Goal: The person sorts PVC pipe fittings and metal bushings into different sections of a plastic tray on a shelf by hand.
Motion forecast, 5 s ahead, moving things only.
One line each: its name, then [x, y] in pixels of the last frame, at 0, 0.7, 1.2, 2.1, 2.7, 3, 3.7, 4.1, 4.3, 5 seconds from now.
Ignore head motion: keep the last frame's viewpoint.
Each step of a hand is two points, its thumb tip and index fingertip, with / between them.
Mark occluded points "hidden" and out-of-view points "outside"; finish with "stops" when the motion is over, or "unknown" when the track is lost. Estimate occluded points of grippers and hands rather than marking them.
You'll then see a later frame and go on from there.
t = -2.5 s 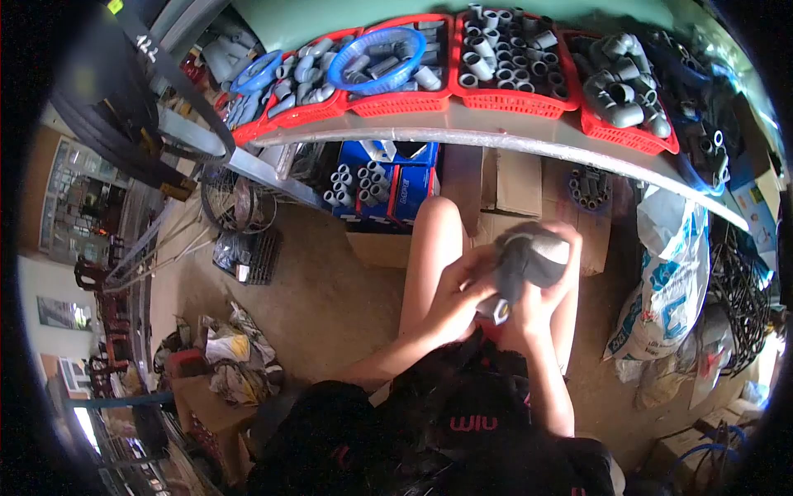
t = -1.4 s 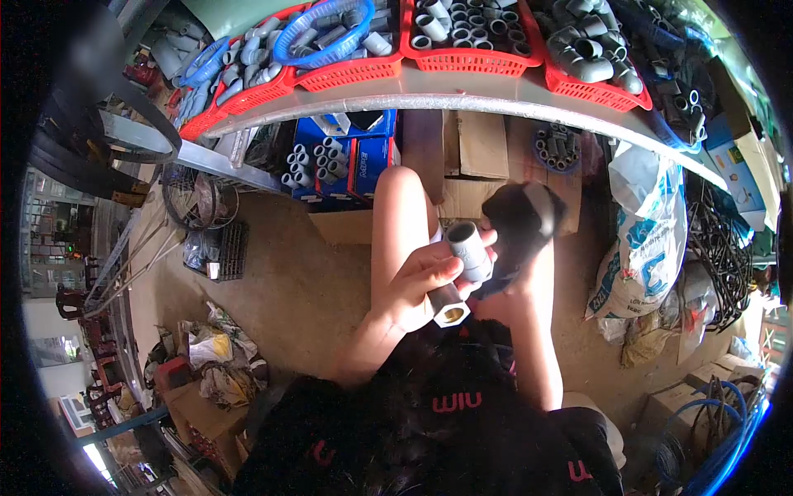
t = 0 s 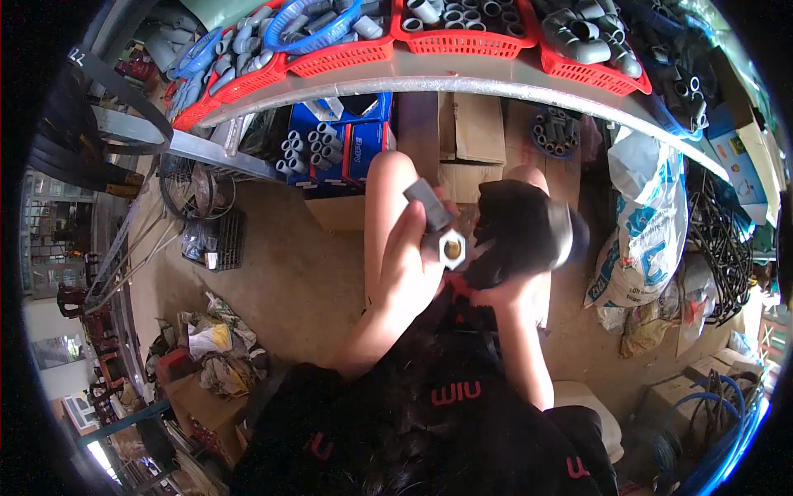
black cloth with gray stripe: [523, 232] [485, 232] [491, 252] [491, 234] [514, 246] [495, 243] [486, 253] [527, 238] [482, 258] [471, 263]
gray PVC threaded adapter: [426, 205] [400, 240] [385, 211] [417, 240] [414, 230] [429, 243] [411, 251] [422, 252] [414, 245] [409, 248]
gray PVC adapter with brass insert: [452, 249] [457, 253] [421, 231] [453, 213] [459, 234] [459, 228] [459, 224] [471, 233] [468, 234] [458, 237]
left hand: [410, 205]/[437, 194] [472, 267]/[421, 223] [388, 207]/[413, 199] [466, 240]/[442, 229] [434, 248]/[431, 235] [458, 257]/[452, 212] [450, 259]/[451, 223] [457, 258]/[464, 217] [443, 248]/[451, 239] [437, 248]/[447, 236]
right hand: [510, 227]/[504, 197] [479, 226]/[464, 218] [502, 231]/[491, 222] [464, 229]/[473, 196] [470, 231]/[499, 180] [471, 233]/[494, 211] [453, 243]/[490, 213] [481, 228]/[509, 199] [453, 252]/[481, 210] [448, 252]/[474, 223]

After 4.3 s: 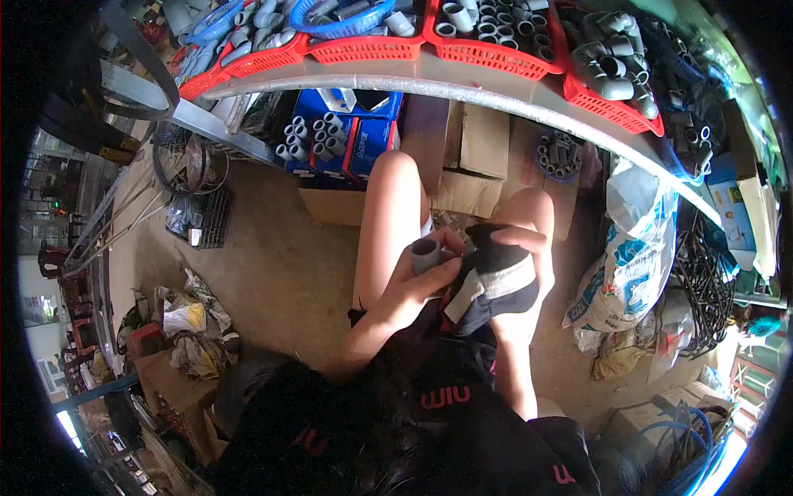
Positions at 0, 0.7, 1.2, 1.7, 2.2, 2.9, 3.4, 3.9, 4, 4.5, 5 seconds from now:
black cloth with gray stripe: [493, 279] [479, 281] [517, 280] [512, 267] [477, 275] [532, 255] [538, 257] [539, 257] [540, 258] [527, 248] [542, 255]
gray PVC threaded adapter: [425, 257] [419, 259] [419, 248] [427, 272] [425, 262] [351, 218] [307, 204] [313, 169] [318, 168] [296, 167] [277, 167]
gray PVC adapter with brass insert: [480, 252] [470, 253] [462, 254] [454, 263] [412, 236] [368, 208] [317, 196] [323, 160] [330, 160] [322, 165] [331, 155]
left hand: [455, 263]/[462, 255] [448, 263]/[458, 251] [441, 244]/[460, 237] [446, 254]/[468, 244] [444, 269]/[453, 243] [332, 194]/[359, 178] [308, 191]/[306, 182] [331, 165]/[317, 159] [337, 162]/[322, 156] [337, 157]/[320, 159] [285, 166]/[274, 165]
right hand: [465, 269]/[499, 232] [457, 268]/[487, 242] [484, 246]/[496, 220] [476, 250]/[500, 228] [459, 256]/[482, 232] [540, 237]/[534, 226] [526, 245]/[535, 238] [533, 250]/[535, 239] [534, 250]/[537, 241] [524, 229]/[528, 226] [543, 245]/[544, 238]

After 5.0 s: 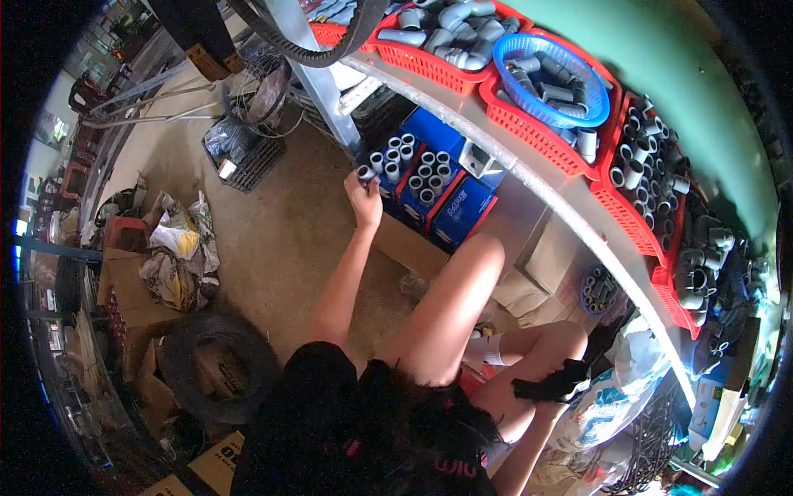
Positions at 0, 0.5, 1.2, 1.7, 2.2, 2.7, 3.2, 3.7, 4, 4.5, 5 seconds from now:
black cloth with gray stripe: [555, 383] [555, 382] [555, 382] [555, 382] [554, 382] [555, 383] [554, 383] [556, 382] [557, 383] [563, 397] [544, 398]
gray PVC threaded adapter: [365, 175] [377, 168] [382, 160] stops
gray PVC coupling: hidden hidden hidden hidden hidden hidden [552, 69] [552, 69] [552, 69] [553, 40] hidden
left hand: [375, 179]/[363, 171] [382, 177]/[370, 148] [385, 172]/[382, 136] [388, 178]/[377, 136] [404, 177]/[380, 139] [405, 175]/[379, 139] [386, 173]/[379, 157] [383, 159]/[370, 137] [515, 80]/[524, 58] [559, 51]/[567, 25] [547, 392]/[536, 381]
right hand: [561, 376]/[564, 369] [557, 371]/[558, 370] [561, 369]/[563, 365] [562, 369]/[566, 363] [559, 371]/[565, 364] [568, 371]/[566, 368] [572, 376]/[567, 366] [554, 375]/[562, 372] [558, 372]/[565, 367] [564, 381]/[574, 378] [523, 369]/[543, 341]

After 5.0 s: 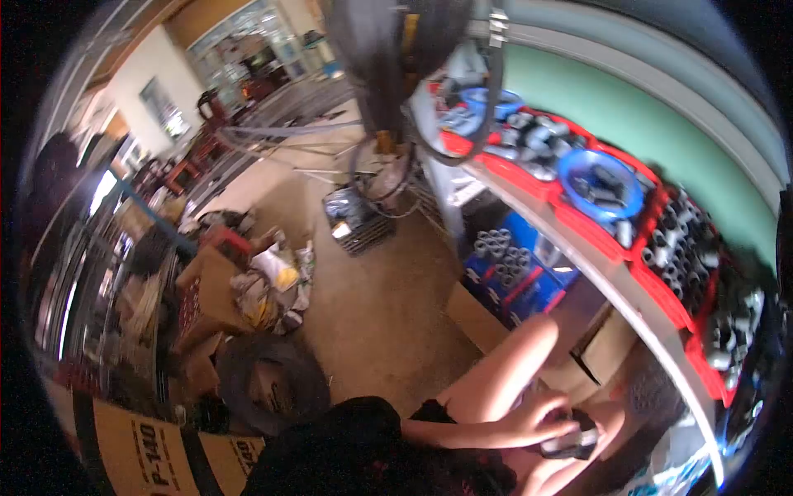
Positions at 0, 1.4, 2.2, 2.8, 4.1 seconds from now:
black cloth with gray stripe: [570, 436] [583, 431] [579, 433] [578, 423] [550, 439]
gray PVC coupling: hidden [535, 369] [547, 411] [517, 428] [537, 411]
left hand: [572, 426]/[565, 416] [526, 352]/[538, 347] [540, 417]/[553, 403] [524, 422]/[529, 424] [554, 392]/[552, 399]
right hand: [555, 404]/[576, 385] [562, 424]/[593, 408] [575, 428]/[594, 430] [569, 427]/[586, 409] [542, 429]/[566, 424]

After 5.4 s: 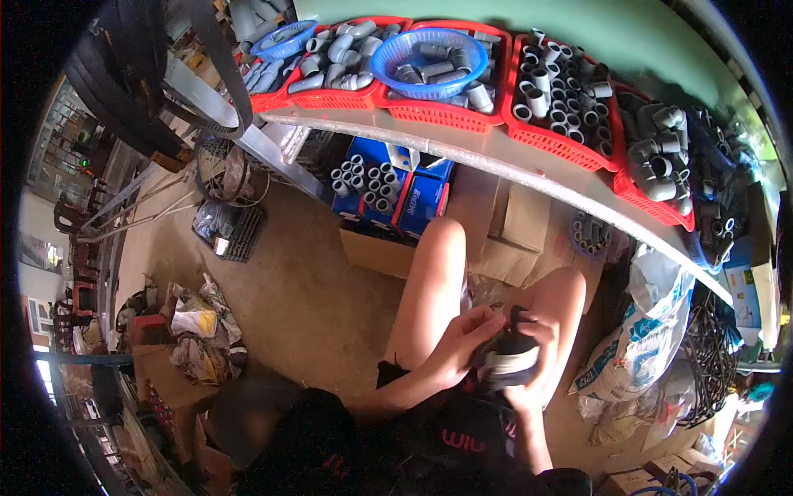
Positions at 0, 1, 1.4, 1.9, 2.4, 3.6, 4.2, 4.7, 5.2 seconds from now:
black cloth with gray stripe: [509, 353] [546, 323] [563, 338] [565, 332] [566, 332] [504, 324] [571, 309] [542, 322] [537, 320]
gray PVC coupling: hidden [392, 257] [346, 199] [349, 190] stops
gray PVC coupling: [436, 71] [436, 71] [436, 71] [436, 71] [436, 71] hidden [508, 316] [508, 325] [508, 335]
left hand: [493, 318]/[501, 326] [375, 241]/[399, 254] [349, 195]/[337, 194] [354, 199]/[347, 202] [361, 118]/[347, 105] [492, 315]/[500, 293] [514, 289]/[522, 300] [514, 310]/[525, 328] [514, 309]/[527, 319]
right hand: [490, 363]/[522, 329] [547, 321]/[561, 299] [578, 330]/[583, 315] [585, 323]/[587, 311] [587, 327]/[586, 310] [483, 330]/[514, 294] [562, 306]/[582, 291] [540, 319]/[554, 306] [517, 332]/[539, 311]

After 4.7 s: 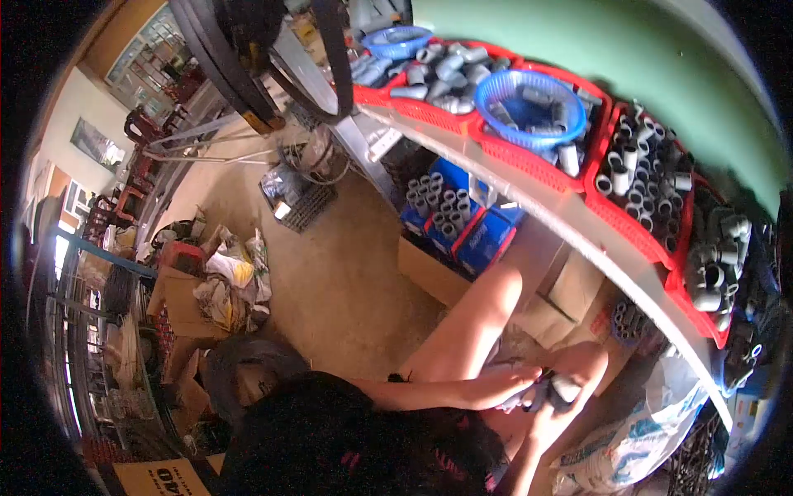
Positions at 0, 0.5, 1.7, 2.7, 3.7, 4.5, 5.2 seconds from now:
black cloth with gray stripe: [554, 392] [549, 388] [533, 395] [569, 397] [575, 405] stops
gray PVC coupling: [522, 384] [519, 393] [497, 371] [463, 310] [407, 210] [410, 205] [424, 171]
left hand: [533, 372]/[536, 391] [533, 371]/[541, 384] [499, 339]/[508, 354] [454, 290]/[475, 309] [414, 215]/[403, 203] [414, 212]/[407, 191] [442, 151]/[442, 125]
right hand: [553, 388]/[571, 380] [528, 393]/[555, 381] [527, 390]/[555, 373] [581, 392]/[592, 382] [600, 403]/[603, 389] stops

